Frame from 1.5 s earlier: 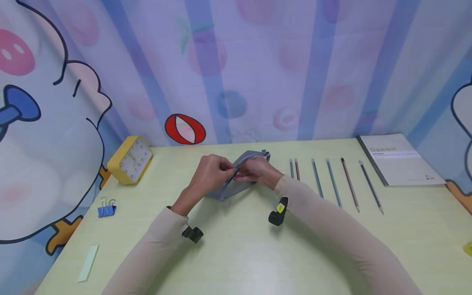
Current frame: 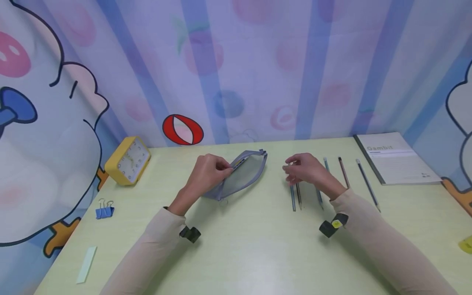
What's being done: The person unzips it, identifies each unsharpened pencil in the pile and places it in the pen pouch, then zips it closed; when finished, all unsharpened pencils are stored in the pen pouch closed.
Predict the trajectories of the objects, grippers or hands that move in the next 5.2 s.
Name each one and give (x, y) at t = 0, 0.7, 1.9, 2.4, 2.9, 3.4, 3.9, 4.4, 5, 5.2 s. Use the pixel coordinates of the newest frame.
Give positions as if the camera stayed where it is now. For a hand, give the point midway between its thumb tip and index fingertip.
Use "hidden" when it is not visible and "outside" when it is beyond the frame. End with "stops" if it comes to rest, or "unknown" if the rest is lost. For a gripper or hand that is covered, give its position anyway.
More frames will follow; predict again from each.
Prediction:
teal unsharpened pencil: (292, 188) (292, 188) (281, 185) (280, 181) (256, 187) hidden hidden hidden hidden hidden
right hand: (280, 164) (284, 172) (277, 176) (274, 166) (252, 171) (241, 164) (233, 167) (237, 167) (227, 197) (226, 199)

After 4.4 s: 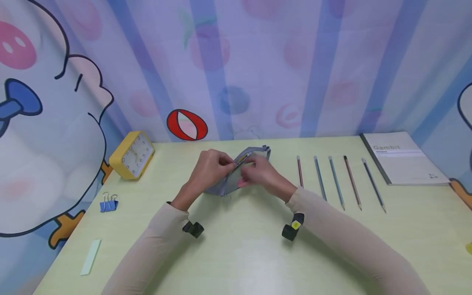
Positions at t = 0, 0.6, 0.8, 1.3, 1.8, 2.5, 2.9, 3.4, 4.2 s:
gray mesh zippered pen pouch: (237, 173) (240, 170) (239, 170) (244, 167) (247, 162) (248, 153) (249, 155) (252, 159) hidden
left hand: (235, 164) (235, 162) (234, 162) (233, 173) (233, 188) (234, 178) (231, 177) (225, 180) unknown
right hand: (242, 165) (231, 194) (230, 196) (238, 185) (242, 179) (244, 171) (254, 156) (281, 140) unknown

